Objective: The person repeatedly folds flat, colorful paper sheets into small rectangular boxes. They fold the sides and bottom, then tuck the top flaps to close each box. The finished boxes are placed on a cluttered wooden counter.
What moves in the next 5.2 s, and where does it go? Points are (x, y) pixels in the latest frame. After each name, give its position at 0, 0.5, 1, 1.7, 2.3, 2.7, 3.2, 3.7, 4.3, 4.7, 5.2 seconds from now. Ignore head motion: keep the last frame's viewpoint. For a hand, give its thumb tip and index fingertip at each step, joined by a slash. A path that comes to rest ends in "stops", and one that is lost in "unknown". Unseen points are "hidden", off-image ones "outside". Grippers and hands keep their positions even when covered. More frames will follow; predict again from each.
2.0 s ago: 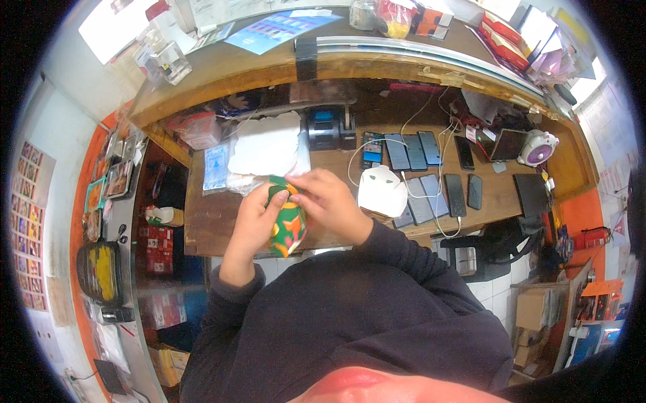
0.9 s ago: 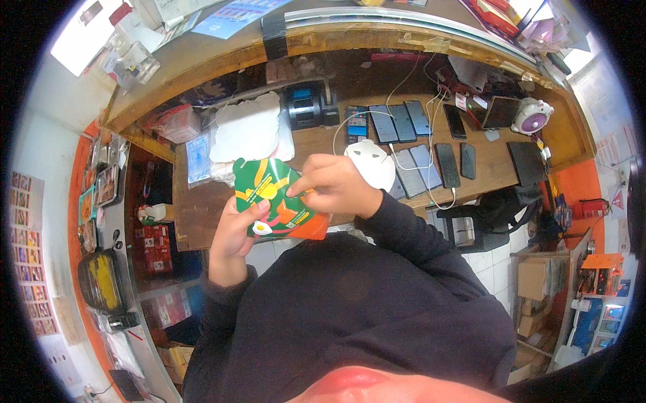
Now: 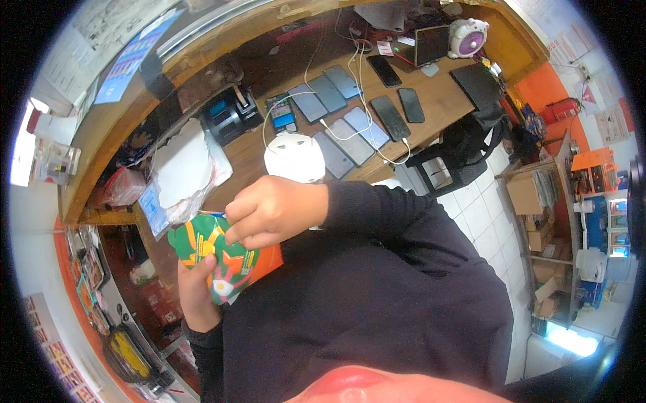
colorful paper box: (224, 257) (224, 264) (221, 236) (234, 237) (254, 243) (248, 239) (244, 233) (211, 244) (214, 247) (209, 237) (214, 241)
left hand: (210, 256)/(207, 231) (222, 277)/(222, 254) (213, 291)/(207, 271) (246, 254)/(237, 233) (255, 258)/(253, 235) (251, 262)/(245, 235) (238, 277)/(233, 247) (217, 269)/(214, 261) (209, 264)/(198, 253) (224, 246)/(217, 234) (244, 253)/(231, 240)
right hand: (247, 242)/(231, 239) (265, 294)/(238, 266) (261, 260)/(230, 249) (270, 225)/(252, 208) (290, 234)/(278, 232) (286, 243)/(254, 214) (266, 246)/(251, 241) (227, 247)/(203, 221) (242, 244)/(226, 246) (238, 238)/(240, 231) (235, 250)/(218, 209)

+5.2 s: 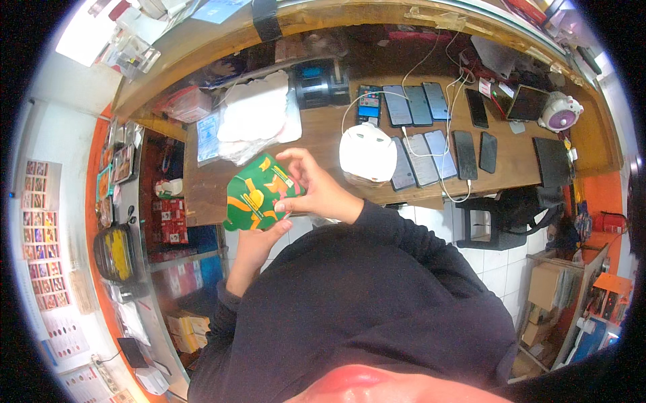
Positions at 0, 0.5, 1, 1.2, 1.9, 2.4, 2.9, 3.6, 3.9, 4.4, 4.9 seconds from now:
colorful paper box: (260, 191) (274, 187) (281, 189) (276, 166) (358, 170) (383, 133) (361, 144) (361, 150) (361, 147) (366, 149) (369, 161)
left hand: (284, 215)/(276, 198) (285, 235)/(257, 189) (297, 232)/(282, 195) (311, 201)/(273, 168) (337, 211)/(332, 135) (340, 187)/(330, 112) (358, 182)/(353, 143) (346, 181)/(343, 171) (347, 183)/(335, 139) (358, 193)/(364, 142) (362, 192)/(365, 152)
right hand: (277, 209)/(278, 164) (295, 223)/(294, 145) (309, 227)/(320, 132) (293, 224)/(330, 141) (362, 226)/(392, 147) (393, 172)/(421, 115) (370, 178)/(382, 126) (367, 164)/(365, 158) (370, 172)/(357, 155) (374, 180)/(359, 168) (361, 135)/(364, 135)

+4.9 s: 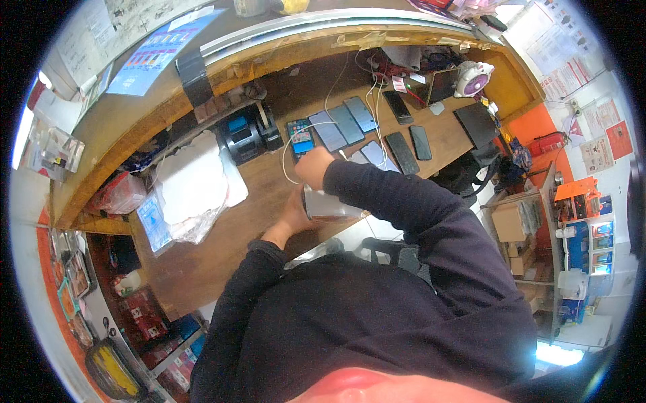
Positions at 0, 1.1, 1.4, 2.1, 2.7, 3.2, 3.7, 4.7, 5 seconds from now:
colorful paper box: (190, 179) (190, 179) (190, 179) (190, 179) (188, 183) (300, 278) (303, 307) (313, 304) (260, 295)
left hand: (324, 226)/(312, 188) (326, 228)/(315, 188) (328, 221)/(320, 189) (217, 209)/(206, 197) (167, 218)/(162, 211) (267, 315)/(264, 308) (278, 349)/(270, 341) (272, 287)/(246, 270) (235, 290)/(235, 267)
right hand: (308, 175)/(310, 174) (324, 208)/(320, 203) (346, 191)/(345, 178) (378, 203)/(370, 201) (385, 211)/(380, 211) (312, 290)/(295, 280) (300, 294)/(287, 285) (279, 274)/(259, 267) (259, 248)/(239, 243)

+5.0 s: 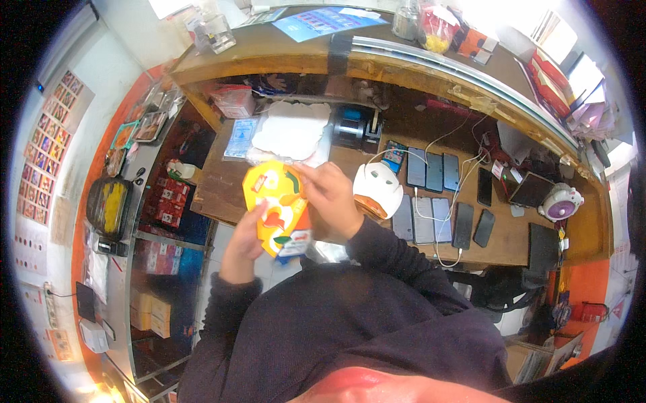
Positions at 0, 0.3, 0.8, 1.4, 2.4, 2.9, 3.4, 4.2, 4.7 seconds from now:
colorful paper box: (278, 210) (282, 216) (279, 206) (281, 153) (271, 165) (274, 169) (282, 151) (288, 150) (273, 202)
left hand: (264, 200)/(278, 191) (272, 199)/(282, 187) (272, 195)/(287, 182) (274, 182)/(279, 170) (279, 171)/(282, 158) (300, 198)/(292, 170) (260, 192)/(258, 162) (276, 190)/(280, 177) (281, 181)/(282, 177)
right hand: (305, 184)/(296, 166) (311, 188)/(295, 183) (309, 217)/(289, 182) (291, 173)/(285, 141) (290, 180)/(300, 179) (289, 187)/(302, 152) (297, 165)/(326, 105) (290, 183)/(283, 160) (287, 191)/(283, 169)

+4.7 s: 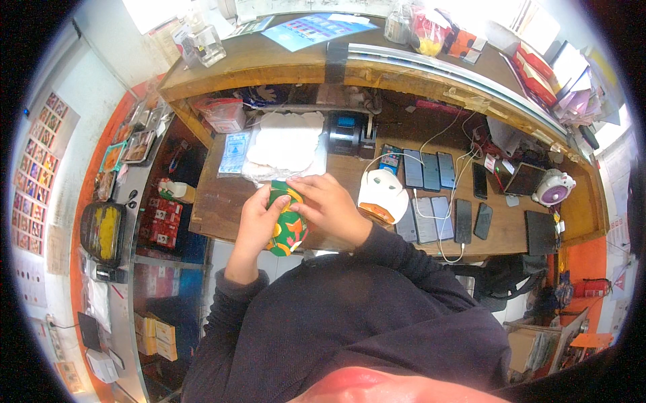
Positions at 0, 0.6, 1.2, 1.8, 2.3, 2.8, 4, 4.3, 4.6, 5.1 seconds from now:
colorful paper box: (285, 220) (281, 207) (287, 217) (302, 186) (303, 220) (303, 187) (306, 175) (305, 184) (313, 189) (312, 176)
left hand: (288, 196)/(288, 192) (274, 207)/(276, 193) (279, 209)/(287, 196) (273, 221)/(279, 207) (282, 193)/(289, 194) (283, 180)/(294, 173) (329, 202)/(324, 178) (326, 213)/(317, 196) (317, 241)/(286, 161) (336, 210)/(325, 182)
right hand: (295, 207)/(290, 184) (313, 189)/(304, 173) (318, 216)/(300, 195) (322, 187)/(315, 169) (297, 206)/(289, 188) (317, 193)/(309, 186) (318, 199)/(332, 160) (318, 215)/(327, 149) (336, 226)/(347, 149) (312, 238)/(356, 169)

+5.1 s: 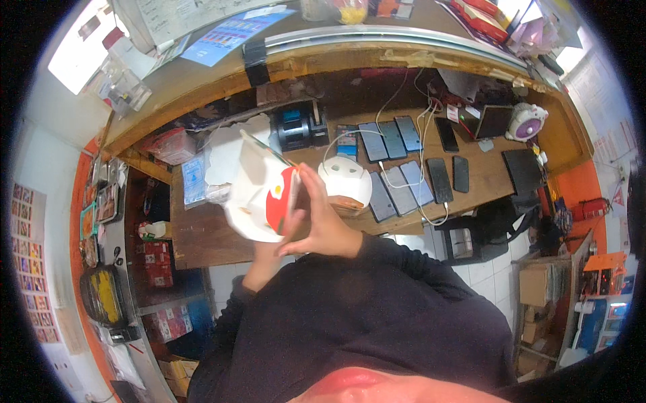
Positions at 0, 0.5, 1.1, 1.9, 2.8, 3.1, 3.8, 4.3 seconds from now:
colorful paper box: (262, 189) (350, 168) (329, 187) (343, 183) (346, 194) (339, 188) (348, 188) (346, 190)
left hand: (298, 214)/(279, 189) (330, 223)/(312, 175) (333, 184)/(336, 169) (325, 188)/(320, 170) (326, 193)/(324, 165) (326, 194)/(324, 171) (349, 222)/(338, 182) (350, 224)/(340, 185)
right hand: (281, 252)/(302, 170) (354, 212)/(364, 154) (342, 212)/(345, 166) (342, 213)/(365, 170) (364, 199)/(370, 181) (350, 194)/(343, 184) (344, 196)/(345, 197) (340, 209)/(341, 202)

